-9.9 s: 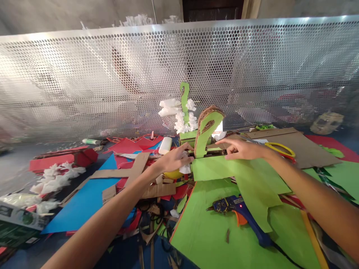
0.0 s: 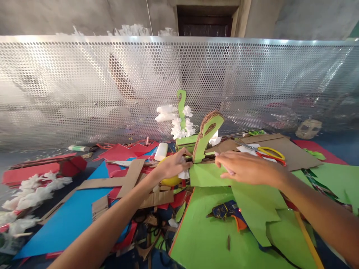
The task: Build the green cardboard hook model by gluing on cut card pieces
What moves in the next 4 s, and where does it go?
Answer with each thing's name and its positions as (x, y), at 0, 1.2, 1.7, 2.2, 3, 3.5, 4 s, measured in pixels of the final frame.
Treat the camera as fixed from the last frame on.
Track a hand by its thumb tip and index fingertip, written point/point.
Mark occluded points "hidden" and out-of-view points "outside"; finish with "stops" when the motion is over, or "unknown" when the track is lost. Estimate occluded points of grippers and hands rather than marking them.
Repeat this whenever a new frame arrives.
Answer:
notched green card piece: (247, 188) (243, 176) (248, 187) (246, 174) stops
pink pen: (223, 163) (240, 152) (220, 166) (209, 168) (205, 168) stops
right hand: (225, 172)/(227, 170) (242, 155)/(241, 154) (213, 177)/(201, 178) (201, 171)/(195, 169) stops

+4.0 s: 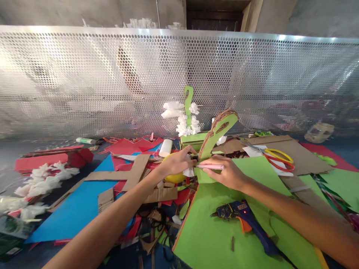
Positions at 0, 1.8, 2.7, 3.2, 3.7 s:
notched green card piece: (252, 174) (252, 182) (259, 184) (259, 184) (263, 184)
pink pen: (211, 167) (233, 151) (234, 152) (234, 152) (242, 157)
right hand: (205, 168)/(200, 167) (225, 159)/(229, 156) (225, 160)/(229, 157) (223, 160)/(229, 156) (235, 169)/(239, 162)

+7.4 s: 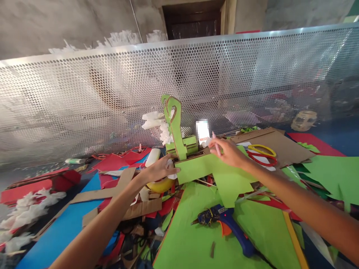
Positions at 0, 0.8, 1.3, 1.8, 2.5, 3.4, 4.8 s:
green cardboard hook model: hidden (177, 140) (178, 141) (178, 141) (177, 141) (178, 141) (167, 144)
notched green card piece: (223, 170) (224, 171) (224, 173) (224, 174) (224, 174) (224, 174) (230, 180)
pink pen: (217, 145) (221, 156) (220, 156) (221, 156) (220, 157) (221, 157) (214, 152)
crumpled white tissue: hidden (171, 170) (172, 171) (171, 170) (172, 170) (171, 171) (161, 178)
right hand: (211, 151)/(209, 148) (214, 156)/(208, 153) (215, 158)/(214, 158) (215, 158)/(216, 158) (215, 158)/(215, 159) (215, 159)/(216, 159) (213, 169)/(215, 163)

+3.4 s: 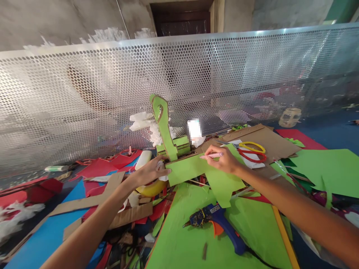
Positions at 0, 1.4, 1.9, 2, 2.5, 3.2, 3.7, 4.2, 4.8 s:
green cardboard hook model: (168, 141) (157, 145) stops
notched green card piece: (216, 173) (220, 179) (201, 200) (189, 205) (155, 187) (184, 198) (186, 196) (186, 194) (187, 190)
pink pen: (212, 156) (203, 151) (155, 176) (151, 173) (221, 200) (232, 157) (200, 221) (192, 196) (191, 192)
blue glue gun with orange trigger: (216, 217) (216, 217) (216, 217) (216, 217) (218, 211) (232, 163) (245, 167) stops
crumpled white tissue: (163, 173) (150, 181) (142, 244) (135, 237) (122, 206) (167, 229) (156, 228) (160, 222) (163, 215)
left hand: (170, 170)/(170, 161) (160, 168)/(163, 170) (163, 228)/(155, 231) (151, 219)/(147, 221) (129, 196)/(127, 197) (177, 220)/(173, 222) (163, 222)/(172, 214) (162, 224)/(175, 218) (165, 221)/(178, 217)
right hand: (206, 158)/(208, 158) (202, 169)/(205, 162) (171, 198)/(158, 186) (162, 185)/(150, 178) (225, 227)/(220, 216) (228, 180)/(229, 179) (198, 252)/(199, 235) (178, 205)/(179, 205) (181, 200)/(180, 199)

